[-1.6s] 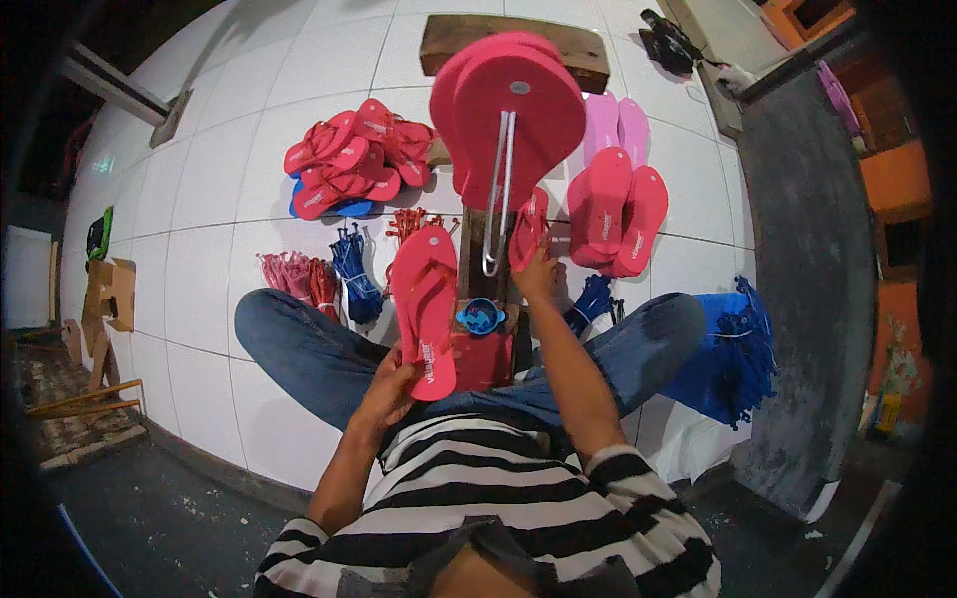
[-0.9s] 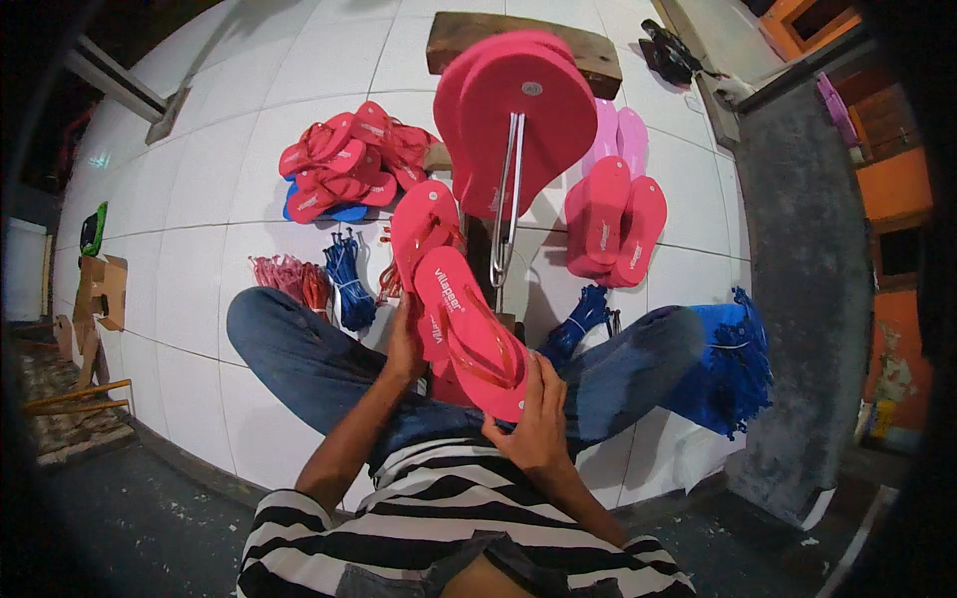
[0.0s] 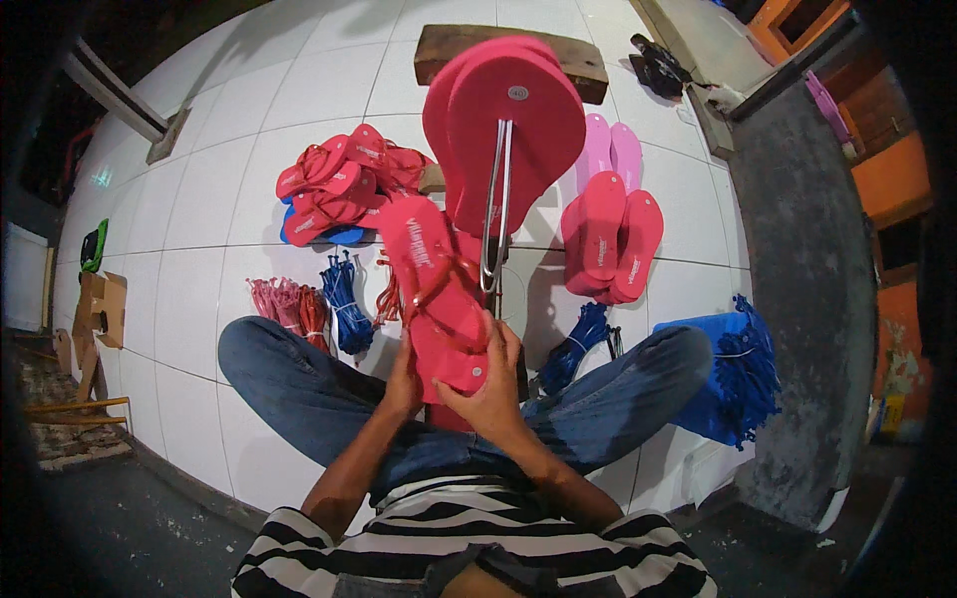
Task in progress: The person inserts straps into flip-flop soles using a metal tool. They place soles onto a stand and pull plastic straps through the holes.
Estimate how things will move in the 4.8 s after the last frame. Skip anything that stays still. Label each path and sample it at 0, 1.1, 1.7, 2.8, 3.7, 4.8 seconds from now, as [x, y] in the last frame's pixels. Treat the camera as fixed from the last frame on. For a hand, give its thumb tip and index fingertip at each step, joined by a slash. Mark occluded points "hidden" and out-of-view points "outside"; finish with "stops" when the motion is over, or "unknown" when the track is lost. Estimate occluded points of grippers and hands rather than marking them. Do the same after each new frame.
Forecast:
red flip-flop with strap: [465, 269] [267, 218] [279, 229] [267, 239] stops
red flip-flop with strap: [434, 299] [251, 213] [293, 213] [279, 227] stops
red plastic strap: hidden hidden hidden hidden [415, 256] [751, 366]
left hand: [403, 333]/[431, 322] [270, 216]/[270, 219] [301, 216]/[302, 211] [418, 291]/[401, 274] [405, 269]/[399, 260] [211, 351]/[218, 339]
right hand: [447, 379]/[491, 308] [470, 312]/[470, 289] [512, 280]/[519, 279] [488, 317]/[497, 318] [455, 296]/[462, 279] [736, 376]/[717, 386]

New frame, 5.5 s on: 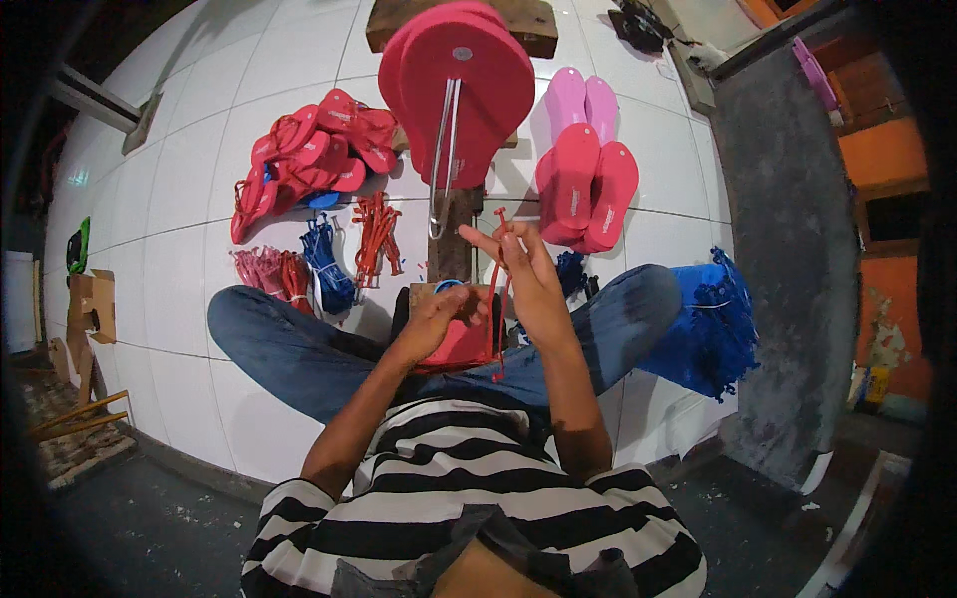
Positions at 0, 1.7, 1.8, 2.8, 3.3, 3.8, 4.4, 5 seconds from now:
red flip-flop sole: [464, 93] [464, 93] [464, 93] [470, 127] [462, 184] [451, 315] [537, 255] [477, 259]
red plastic strap: [498, 292] [474, 252] [476, 209] [494, 234] [477, 286] [466, 321] [496, 314] hidden
left hand: [476, 301]/[487, 302] [491, 306]/[480, 273] [485, 294]/[474, 256] [434, 143]/[436, 93] [434, 206]/[436, 174] [440, 300]/[416, 274] [404, 292]/[399, 252] [426, 271]/[417, 238]
right hand: [511, 234]/[495, 239] [477, 231]/[474, 201] [482, 226]/[482, 196] [502, 169]/[526, 123] [463, 211]/[476, 172] [444, 336]/[468, 315] [549, 265]/[517, 236] [480, 274]/[494, 228]

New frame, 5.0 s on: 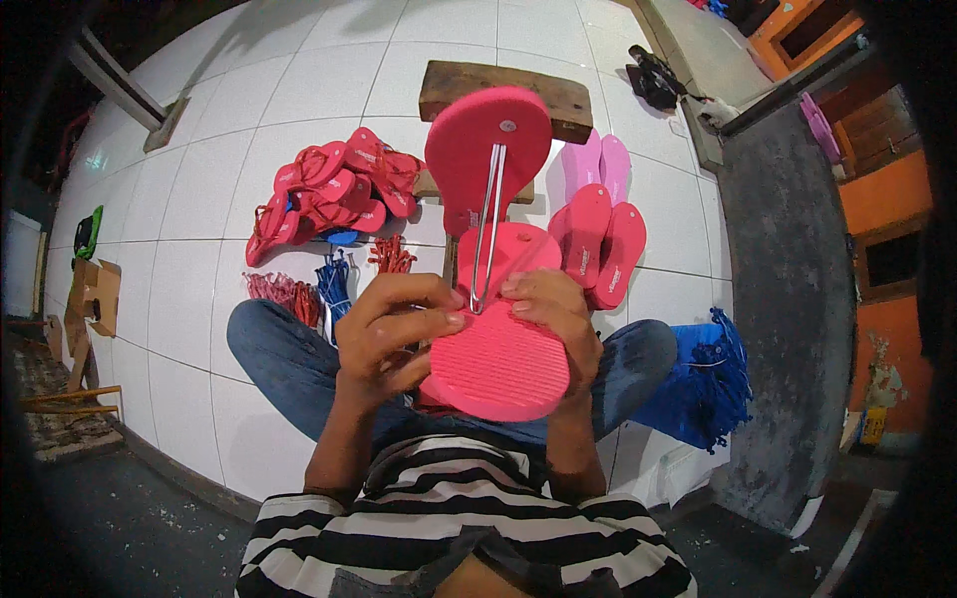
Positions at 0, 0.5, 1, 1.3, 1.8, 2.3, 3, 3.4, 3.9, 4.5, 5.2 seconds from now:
red flip-flop sole: [501, 329] [518, 144] [514, 168] [514, 168] [514, 168] [514, 168] [510, 234] [518, 226] [499, 328] [470, 395] [450, 364]
red plastic strap: hidden hidden [483, 273] [480, 295] [445, 300] [504, 312] [506, 295] [494, 374] [463, 403] [473, 483] [505, 468]
left hand: [456, 337]/[453, 310] [483, 180]/[449, 173] [476, 290]/[471, 275] [464, 306]/[463, 294] [428, 322]/[419, 306] [455, 210]/[449, 181] [483, 247]/[467, 199] [506, 223]/[509, 214] [497, 342]/[488, 297] [466, 360]/[470, 341] [440, 345]/[438, 323]
right hand: [504, 343]/[520, 305] [521, 210]/[602, 167] [474, 310]/[479, 297] [484, 338]/[478, 325] [535, 318]/[534, 297] [498, 311]/[504, 291] [512, 293]/[530, 271] [494, 246]/[506, 195] [481, 345]/[499, 290] [473, 376]/[503, 338] [463, 409]/[466, 398]

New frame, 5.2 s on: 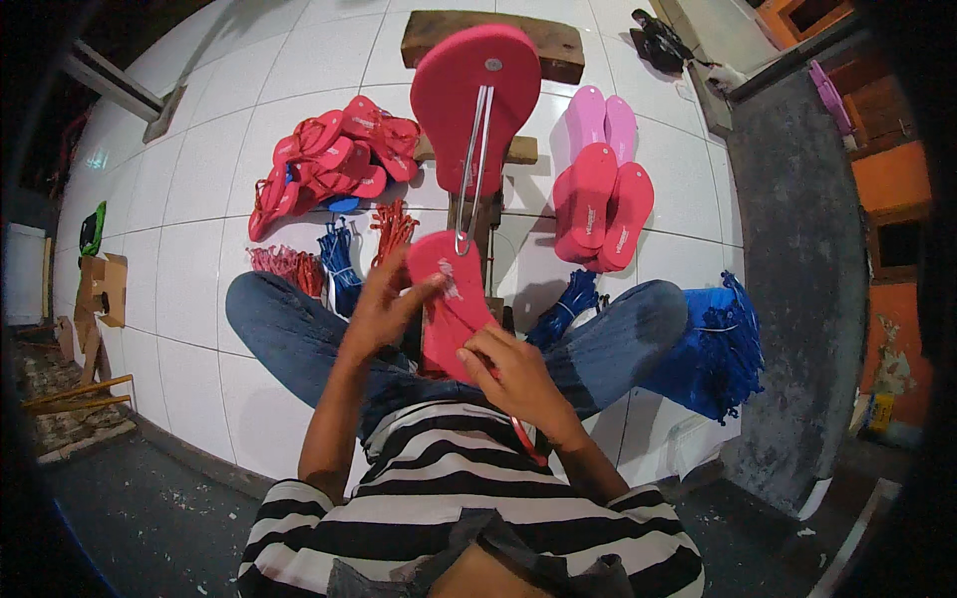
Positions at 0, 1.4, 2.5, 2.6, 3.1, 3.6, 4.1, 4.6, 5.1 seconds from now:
red flip-flop sole: [453, 303] [427, 279] [464, 111] [464, 111] [464, 111] [464, 111] [459, 116] [449, 144] [456, 205]
red plastic strap: [516, 419] hidden [418, 153] [418, 153] [544, 232] [489, 238] [465, 220] [443, 236] hidden
left hand: [442, 282]/[439, 259] [403, 297]/[381, 275] [416, 223]/[413, 194] [451, 268]/[461, 250] [515, 263]/[515, 256] [472, 271]/[471, 261] [419, 104]/[386, 48] [440, 90]/[421, 78] [444, 193]/[422, 170]
right hand: [469, 354]/[472, 341] [466, 294]/[495, 277] [443, 256]/[465, 231] [435, 302]/[442, 280] [540, 243]/[543, 228] [515, 234]/[495, 231] [490, 216]/[479, 224] [507, 188]/[508, 150] [506, 202]/[480, 172]

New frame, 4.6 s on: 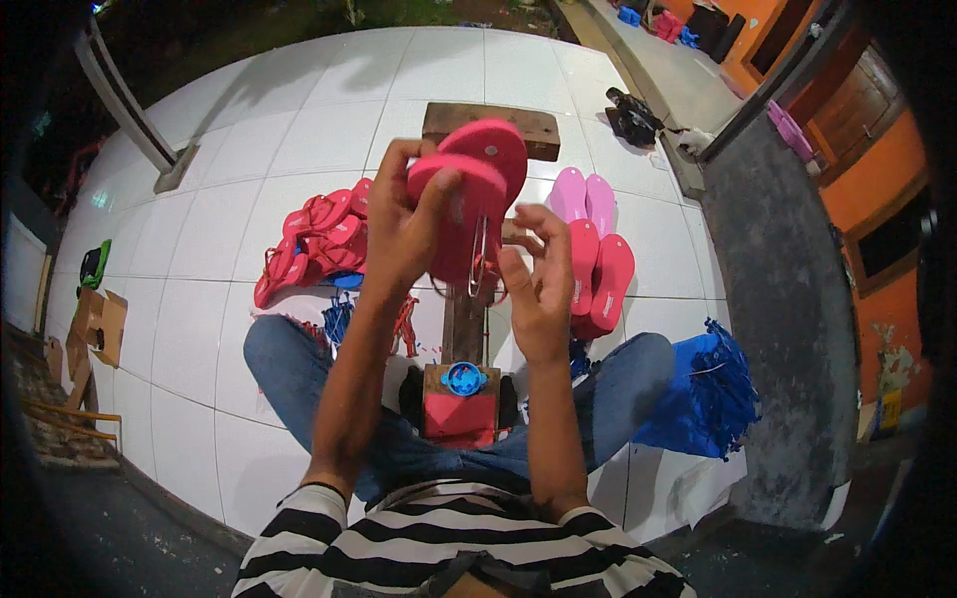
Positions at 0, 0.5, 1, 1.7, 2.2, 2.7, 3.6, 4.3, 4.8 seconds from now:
red flip-flop sole: [461, 209] [467, 258] [447, 312] [473, 386] [459, 358] [528, 317] [518, 261] stops
red flip-flop sole: [493, 149] [493, 149] [493, 149] [493, 149] [493, 149] [493, 149] [493, 149] [493, 149] [476, 190]
red plastic strap: [456, 284] hidden hidden [490, 393] [467, 371] [534, 316] [510, 308] stops
red plastic strap: hidden hidden hidden hidden hidden hidden [470, 368] [484, 282] [590, 305]
left hand: [455, 165]/[439, 156] [459, 244]/[440, 229] [473, 350]/[431, 323] [459, 442]/[443, 437] [440, 326]/[425, 317] [472, 405]/[468, 390] [476, 357]/[467, 360] [443, 216]/[432, 189] [489, 201]/[483, 168]
right hand: [506, 243]/[505, 216] [505, 255]/[483, 235] [489, 329]/[460, 315] [479, 420]/[476, 382] [486, 368]/[481, 362] [550, 331]/[550, 331] [496, 361]/[486, 353] [492, 296]/[492, 279] [494, 300]/[489, 278]

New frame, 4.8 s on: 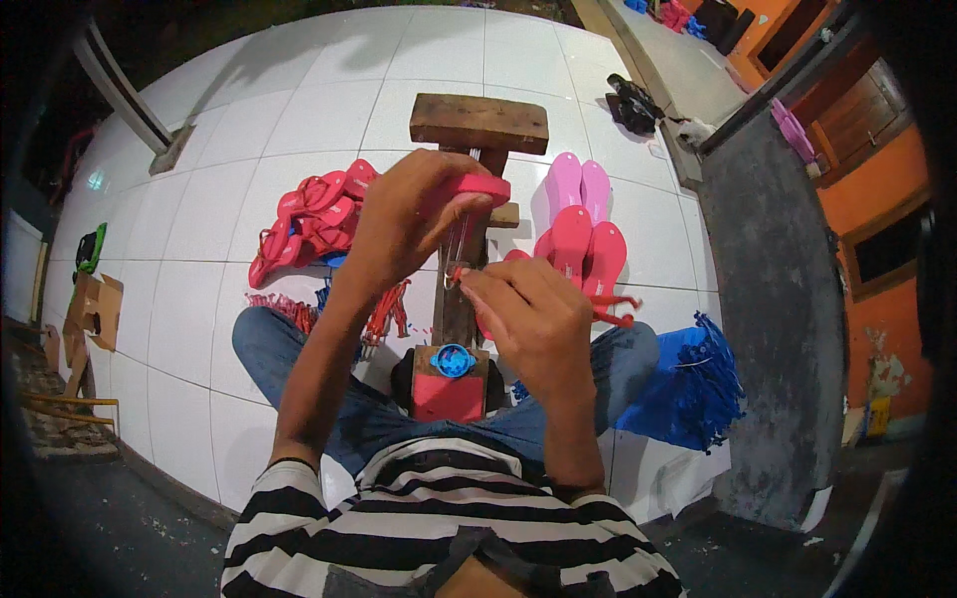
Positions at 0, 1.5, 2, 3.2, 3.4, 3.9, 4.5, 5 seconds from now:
red flip-flop sole: [467, 191] [460, 272] [457, 293] [461, 272] [520, 297] [477, 313] [492, 269] [481, 288]
red plastic strap: [576, 303] hidden [456, 382] [444, 358] [461, 344] [465, 348] [472, 353] hidden
left hand: [481, 196]/[476, 164] [465, 281]/[457, 248] [457, 298]/[446, 270] [410, 306]/[403, 279] [409, 315]/[404, 280] [438, 330]/[438, 298] [449, 294]/[431, 258] [445, 326]/[435, 298]
right hand: [483, 294]/[479, 274] [470, 278]/[464, 257] [462, 294]/[457, 277] [489, 322]/[440, 319] [526, 312]/[528, 278] [470, 327]/[489, 295] [469, 309]/[502, 260] [473, 337]/[483, 310]

